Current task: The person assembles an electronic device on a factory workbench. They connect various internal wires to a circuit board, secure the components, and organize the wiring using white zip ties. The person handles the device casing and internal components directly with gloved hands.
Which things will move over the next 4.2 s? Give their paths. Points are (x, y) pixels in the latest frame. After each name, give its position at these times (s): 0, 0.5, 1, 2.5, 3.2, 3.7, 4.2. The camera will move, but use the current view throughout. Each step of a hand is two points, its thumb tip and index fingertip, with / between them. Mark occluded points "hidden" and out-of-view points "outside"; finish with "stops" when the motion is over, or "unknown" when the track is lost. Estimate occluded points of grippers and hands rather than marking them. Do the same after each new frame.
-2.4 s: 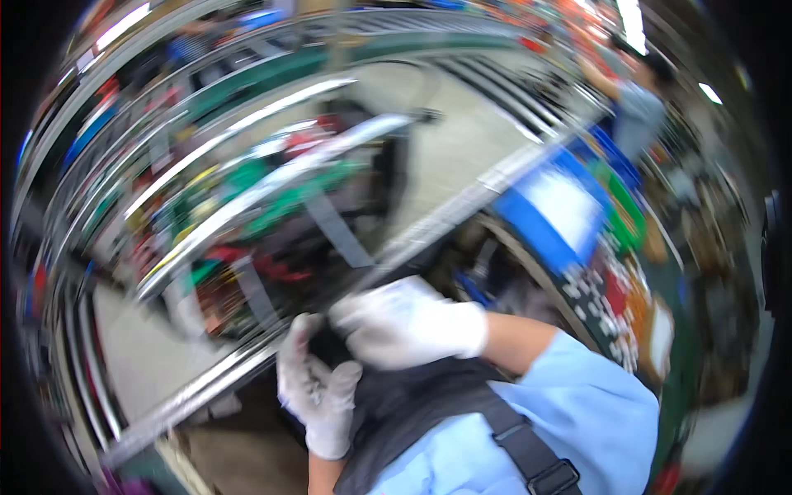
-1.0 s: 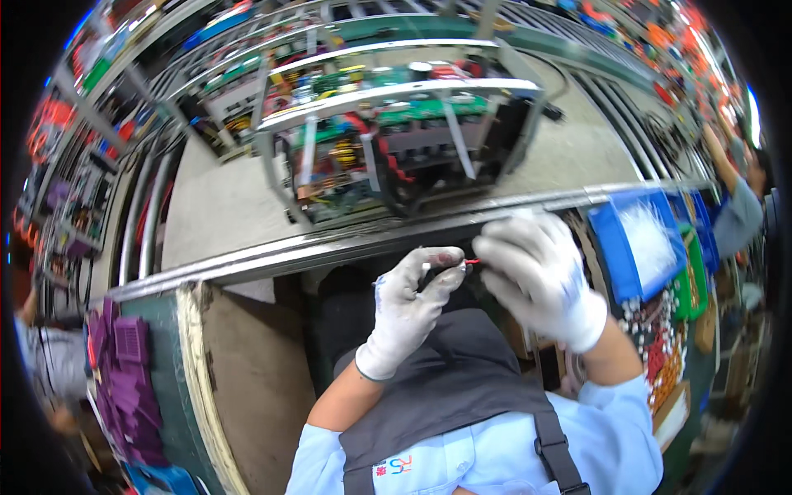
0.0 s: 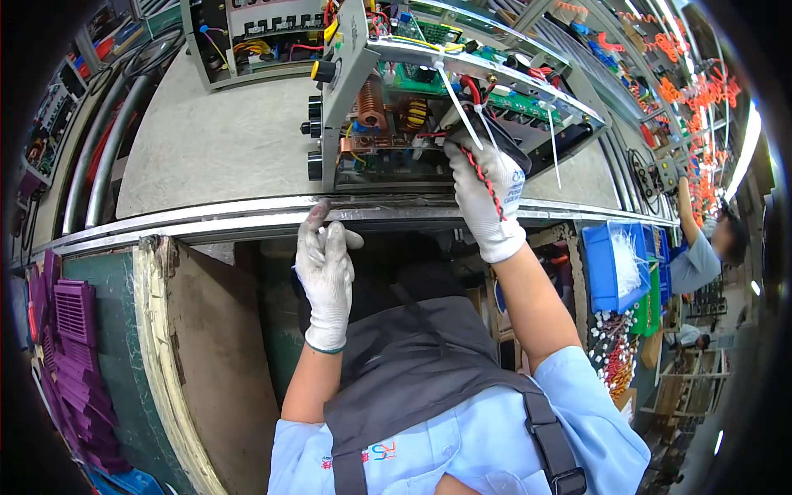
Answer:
red and black twisted wire with white connector: (483, 179) (472, 184) (463, 184) (437, 152) hidden hidden hidden
small bunch of white zip ties: hidden hidden hidden (361, 223) (383, 255) (398, 264) (416, 274)
white zip tie: hidden hidden hidden hidden hidden (474, 248) (475, 287)
left hand: (336, 222)/(320, 200) (337, 204)/(308, 177) (339, 207)/(311, 181) (385, 220)/(395, 224) (403, 272)/(414, 269) (406, 264)/(406, 252) (463, 265)/(458, 255)
right hand: (452, 150)/(450, 148) (448, 152)/(441, 143) (439, 161)/(431, 150) (449, 178)/(445, 174) (410, 271)/(409, 254) (496, 239)/(495, 232) (490, 264)/(479, 250)

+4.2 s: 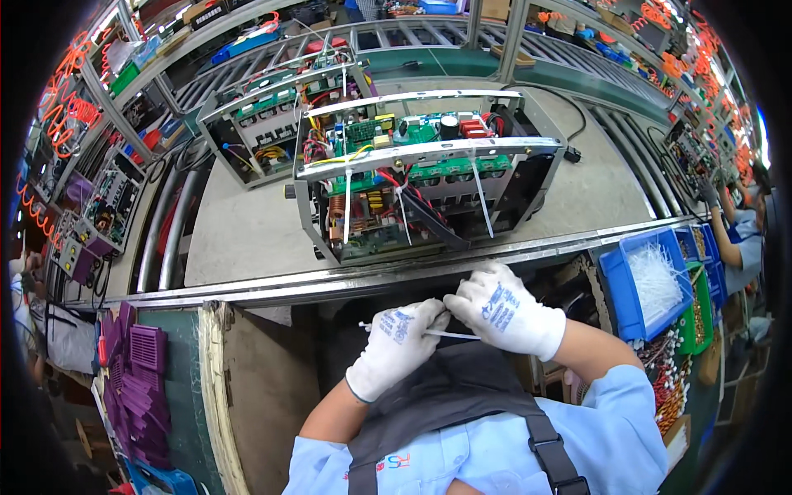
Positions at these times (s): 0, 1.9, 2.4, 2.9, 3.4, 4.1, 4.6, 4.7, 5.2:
small bunch of white zip ties: (402, 328) hidden hidden (387, 257) (390, 255) (381, 252) (376, 260) (375, 261) (348, 292)
white zip tie: (455, 335) hidden hidden (406, 240) (406, 239) hidden hidden hidden hidden
left hand: (444, 317)/(442, 309) (398, 236)/(397, 240) (386, 252)/(386, 253) (403, 254)/(404, 249) (399, 248)/(393, 247) (391, 249)/(377, 256) (377, 247)/(377, 242) (378, 269)/(378, 258) (362, 270)/(381, 257)
right hand: (469, 314)/(455, 302) (433, 223)/(433, 219) (410, 242)/(413, 234) (415, 240)/(409, 229) (419, 233)/(412, 224) (383, 269)/(381, 265) (427, 246)/(414, 241) (427, 269)/(418, 255) (417, 329)/(410, 332)

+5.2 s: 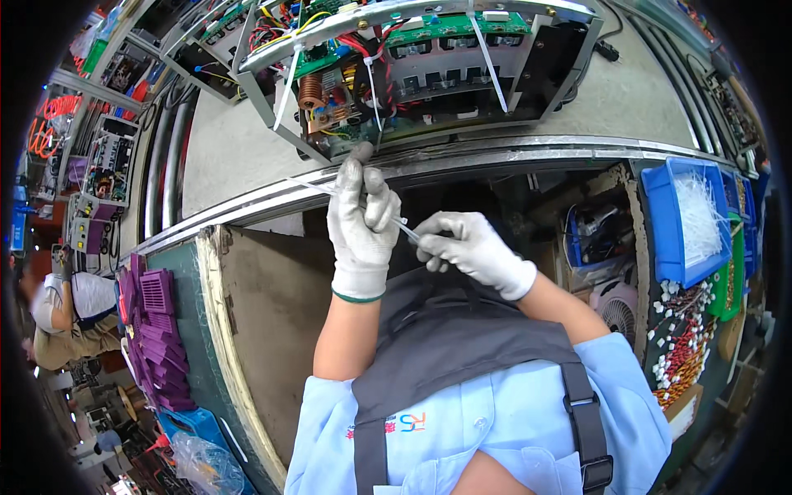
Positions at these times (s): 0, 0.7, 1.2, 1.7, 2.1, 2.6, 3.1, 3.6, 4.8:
small bunch of white zip ties: (337, 193) (480, 238) (479, 107) (470, 105) (488, 109) (491, 125) (497, 131) (497, 126) (517, 157)
white zip tie: (406, 230) (507, 249) hidden hidden hidden hidden hidden hidden hidden
left hand: (351, 165)/(375, 148) (478, 225)/(483, 218) (491, 118)/(488, 124) (481, 111)/(488, 110) (480, 113)/(469, 109) (480, 126)/(468, 121) (497, 130)/(496, 121) (490, 127)/(482, 122) (503, 146)/(500, 130)
right hand: (422, 233)/(415, 237) (508, 226)/(499, 216) (527, 137)/(528, 136) (504, 107)/(502, 108) (493, 110)/(497, 117) (515, 126)/(511, 121) (511, 128)/(510, 124) (514, 134)/(513, 126) (553, 142)/(550, 129)

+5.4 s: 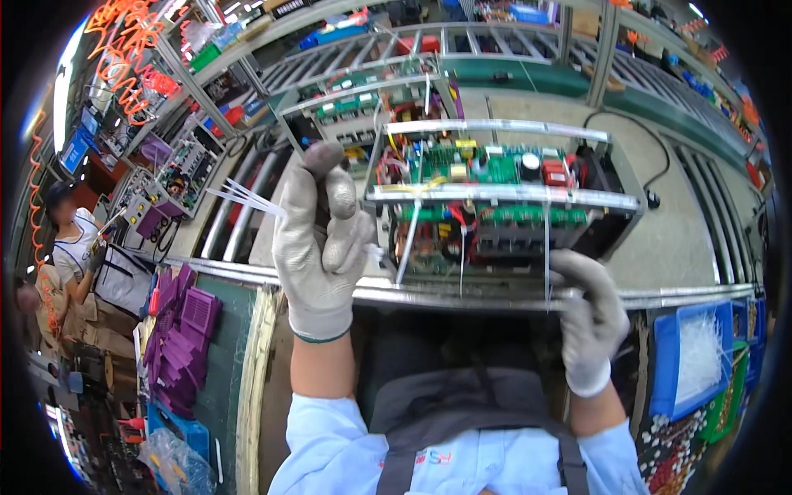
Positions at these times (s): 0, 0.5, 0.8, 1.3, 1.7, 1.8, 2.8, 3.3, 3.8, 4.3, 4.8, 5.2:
small bunch of white zip ties: (275, 209) (272, 291) (403, 338) (379, 139) (385, 134) (386, 133) (399, 124) (376, 110) (355, 135) (350, 132) stops
white zip tie: hidden (406, 318) (456, 327) (401, 143) (408, 148) (408, 145) (396, 140) (401, 158) stops
left hand: (294, 168)/(336, 144) (299, 259)/(334, 227) (426, 342)/(433, 326) (349, 135)/(368, 129) (374, 150)/(368, 159) (375, 151)/(367, 162) (364, 173)/(374, 171) (385, 141)/(392, 156) (381, 147)/(381, 154) stops
right hand: (561, 295)/(569, 257) (449, 335)/(448, 329) (478, 327)/(478, 317) (424, 179)/(411, 181) (423, 180)/(422, 178) (420, 179)/(422, 181) (403, 184)/(417, 171) (415, 171)/(420, 163) (416, 169)/(420, 170) stops

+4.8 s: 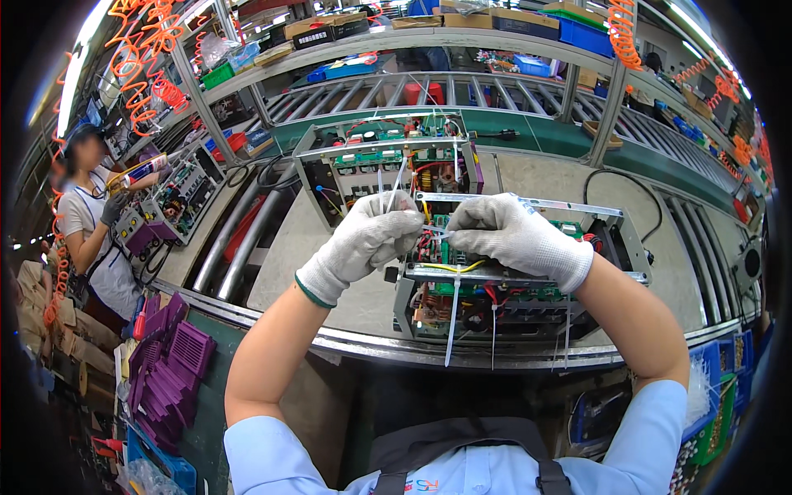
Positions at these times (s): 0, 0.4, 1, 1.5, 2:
small bunch of white zip ties: (387, 196) (387, 195) (398, 199) (405, 191) (410, 198)
white zip tie: (436, 230) (435, 230) (439, 232) (441, 233) (433, 204)
left hand: (414, 217)/(411, 222) (415, 215)/(411, 222) (428, 219)/(421, 226) (437, 222)/(432, 214) (425, 223)/(417, 211)
right hand: (451, 244)/(454, 244) (451, 243)/(454, 244) (447, 246)/(447, 244) (447, 233)/(448, 230) (450, 179)/(444, 183)

